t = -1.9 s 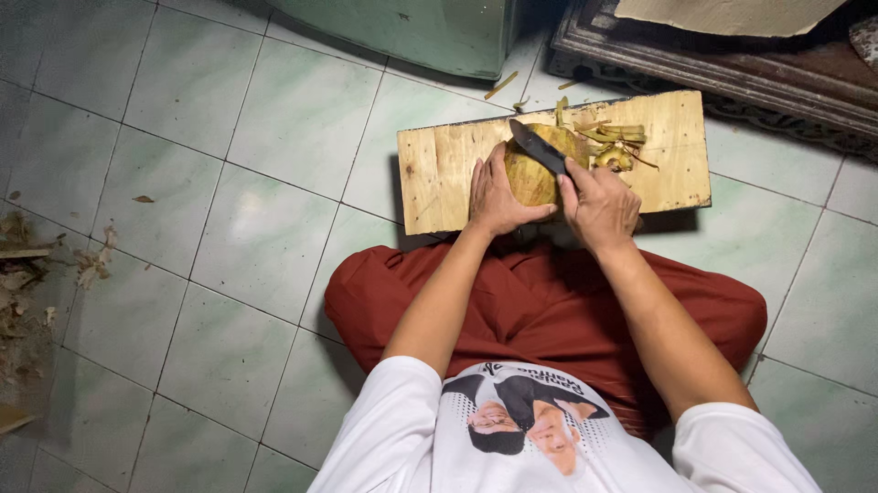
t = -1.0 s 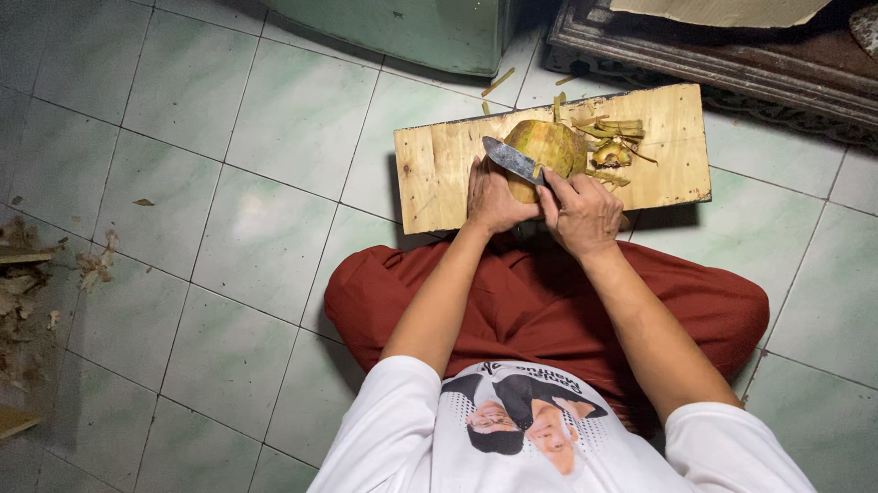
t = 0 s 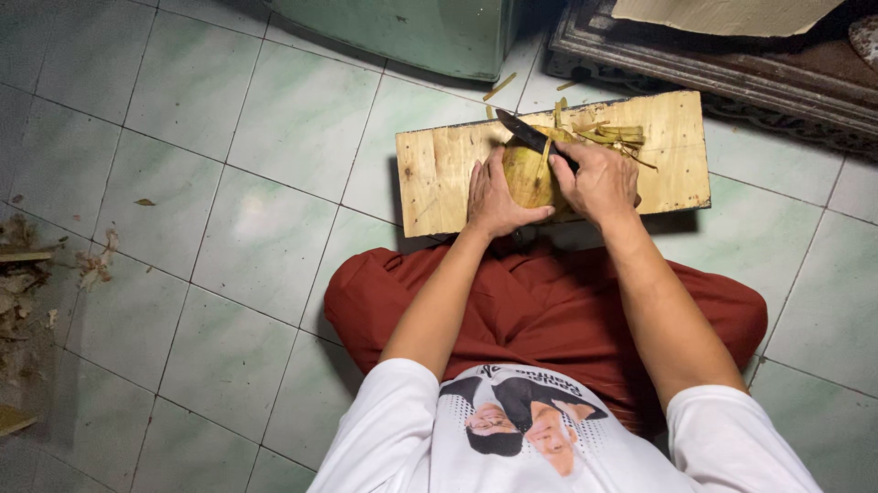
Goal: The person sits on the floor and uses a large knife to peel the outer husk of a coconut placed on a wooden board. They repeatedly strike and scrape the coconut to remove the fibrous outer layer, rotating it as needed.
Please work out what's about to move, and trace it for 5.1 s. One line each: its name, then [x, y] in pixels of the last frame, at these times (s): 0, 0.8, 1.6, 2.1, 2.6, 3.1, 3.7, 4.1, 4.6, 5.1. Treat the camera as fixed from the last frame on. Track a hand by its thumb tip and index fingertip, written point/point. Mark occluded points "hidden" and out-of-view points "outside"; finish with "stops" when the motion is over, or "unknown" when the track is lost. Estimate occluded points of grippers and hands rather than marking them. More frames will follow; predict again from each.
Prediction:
large dark-bladed knife: [543, 145] [555, 161] [540, 195] [544, 197] [533, 191] [534, 175] [535, 158] [548, 154] [568, 134] [554, 143]
yellow-green coconut: [540, 167] [539, 169] [542, 168] [542, 167] [543, 168] [543, 166] [543, 168] [538, 169] [531, 168] [523, 171]
left hand: [550, 211]/[498, 143] [551, 211]/[498, 142] [549, 212]/[498, 135] [551, 214]/[498, 137] [550, 211]/[500, 138] [548, 209]/[497, 141] [546, 211]/[501, 156] [550, 212]/[498, 139] [536, 212]/[488, 139] [532, 213]/[486, 134]
right hand: [553, 158]/[559, 142] [564, 181]/[573, 165] [550, 214]/[556, 197] [557, 218]/[563, 201] [542, 210]/[550, 194] [544, 195]/[552, 176] [543, 175]/[550, 158] [560, 168]/[567, 154] [574, 146]/[580, 137] [563, 160]/[567, 145]

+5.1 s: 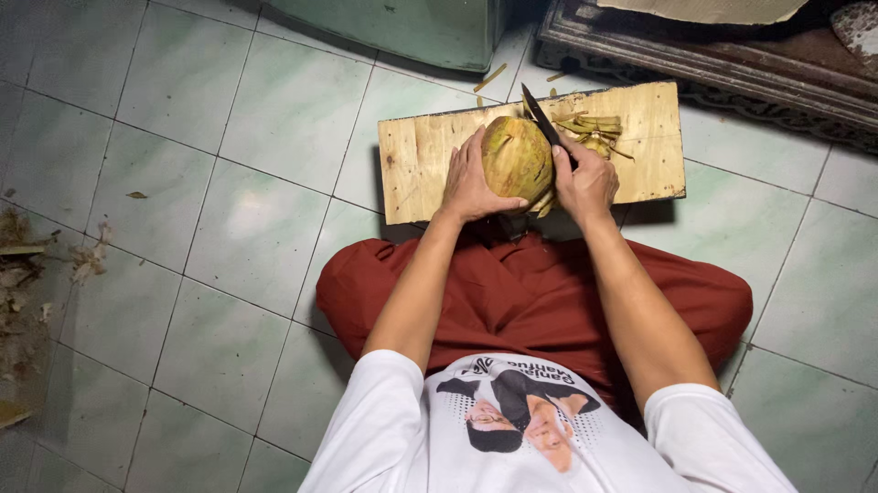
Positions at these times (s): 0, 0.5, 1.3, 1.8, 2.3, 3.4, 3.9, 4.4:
large dark-bladed knife: [549, 131] [524, 172] [563, 177] [533, 161] [518, 150] [540, 164] [540, 133] [534, 140]
left hand: [527, 203]/[480, 122] [529, 195]/[475, 122] [499, 144]/[481, 116] [537, 198]/[480, 120] [530, 195]/[487, 152] [534, 199]/[482, 132] stops
right hand: [558, 148]/[562, 133] [535, 188]/[538, 171] [577, 199]/[584, 181] [546, 179]/[549, 161] [525, 161]/[532, 146] [552, 181]/[558, 166] [548, 144]/[556, 142] [544, 150]/[549, 142]

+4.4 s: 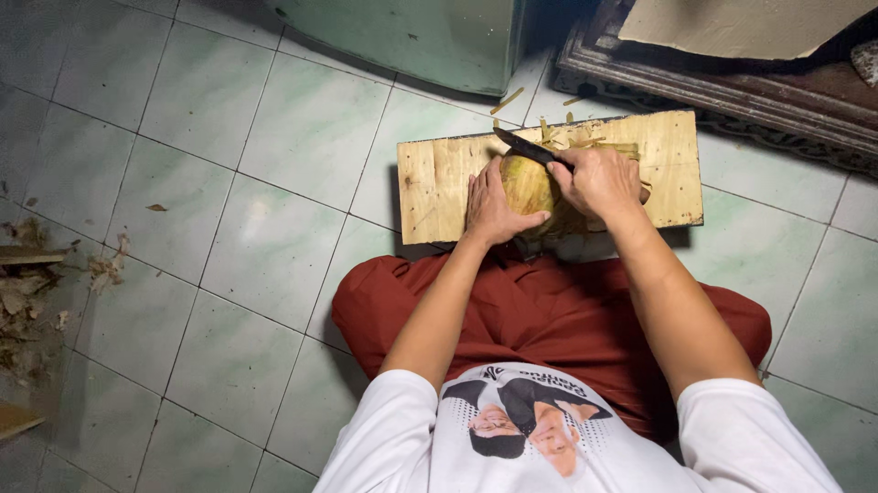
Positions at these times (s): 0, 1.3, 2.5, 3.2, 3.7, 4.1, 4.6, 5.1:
large dark-bladed knife: [543, 156] [534, 200] [535, 179] [537, 170] [538, 156] [540, 146] [542, 140] [544, 183]
yellow-green coconut: [535, 188] [531, 169] [533, 173] stops
left hand: [546, 215]/[495, 152] [540, 212]/[496, 132] [541, 216]/[492, 147] [542, 217]/[492, 149] [540, 219]/[496, 145] [538, 221]/[498, 142] [536, 223]/[500, 141] [534, 223]/[492, 137]
right hand: [553, 166]/[558, 158] [543, 218]/[550, 203] [546, 195]/[552, 185] [551, 188]/[555, 175] [554, 173]/[558, 160] [557, 158]/[559, 147] [560, 150]/[563, 143] [559, 198]/[563, 187]

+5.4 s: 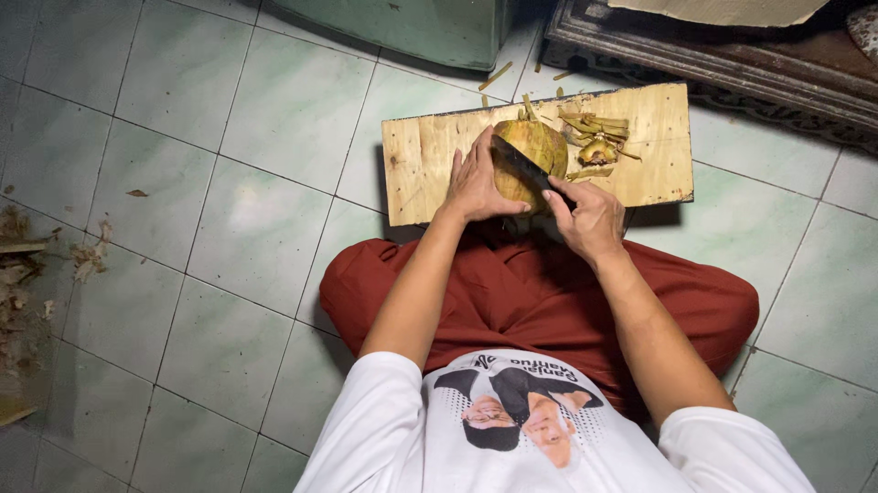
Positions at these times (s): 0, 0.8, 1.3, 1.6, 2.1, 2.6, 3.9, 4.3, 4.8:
large dark-bladed knife: [536, 175] [540, 126] [533, 180] [526, 205] [523, 190] [521, 176] [537, 132] [541, 171] [533, 147]
right hand: [547, 193]/[553, 180] [550, 135]/[555, 128] [543, 197]/[550, 181] [542, 221]/[545, 208] [537, 207]/[541, 195] [536, 195]/[542, 182] [547, 143]/[554, 134] [556, 185]/[563, 174] [545, 158]/[552, 149]

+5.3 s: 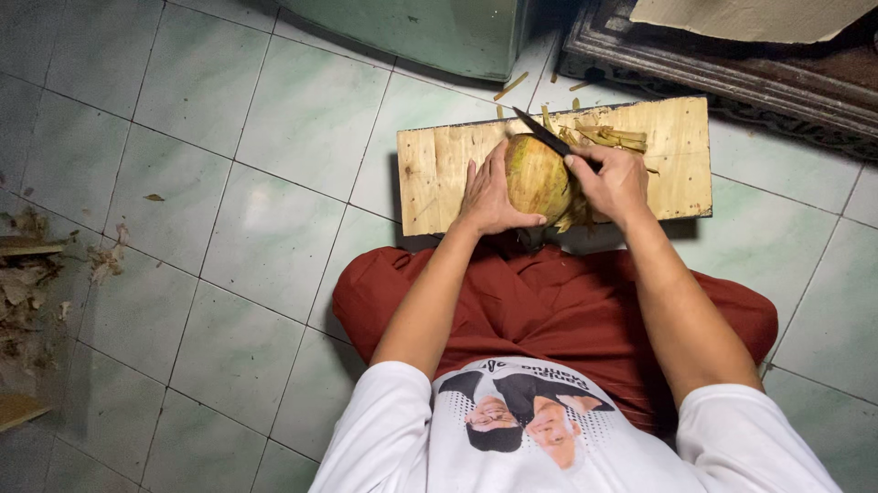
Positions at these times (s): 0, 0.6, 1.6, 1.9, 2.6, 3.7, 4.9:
large dark-bladed knife: [557, 144] [540, 191] [535, 192] [543, 177] [540, 186] [537, 178] [560, 157]
right hand: [569, 158]/[575, 149] [555, 209]/[558, 195] [549, 209]/[555, 196] [557, 198]/[564, 184] [553, 205]/[558, 192] [549, 198]/[556, 185] [571, 172]/[578, 158]

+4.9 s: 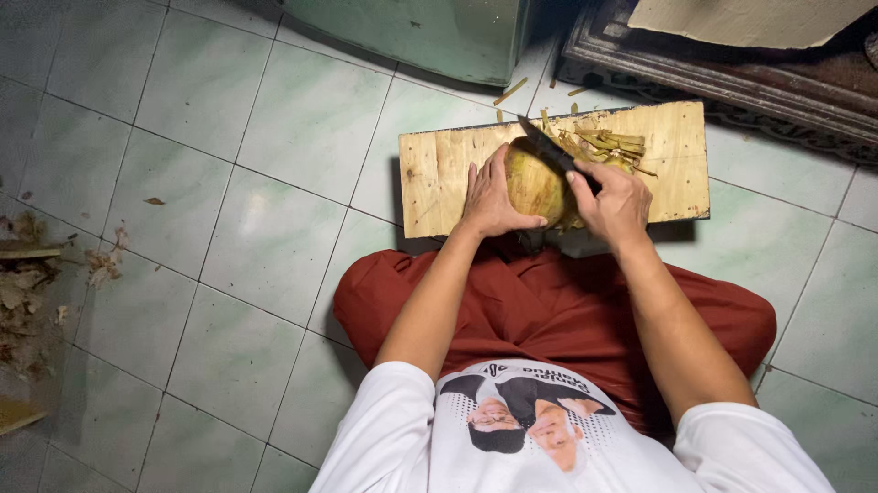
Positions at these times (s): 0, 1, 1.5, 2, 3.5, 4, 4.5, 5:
large dark-bladed knife: [560, 159] [545, 171] [549, 163] [548, 152] [544, 183] [542, 190] [537, 181] [534, 168]
left hand: [543, 224]/[501, 140] [547, 224]/[501, 150] [546, 223]/[497, 145] [545, 225]/[499, 142] [540, 203]/[498, 130] [535, 209]/[494, 139] stops
right hand: [571, 173]/[578, 160] [557, 187]/[565, 175] [561, 178]/[570, 169] [561, 166]/[569, 157] [552, 202]/[559, 192] [551, 209]/[558, 201] [548, 200]/[555, 192] [546, 182]/[554, 172]

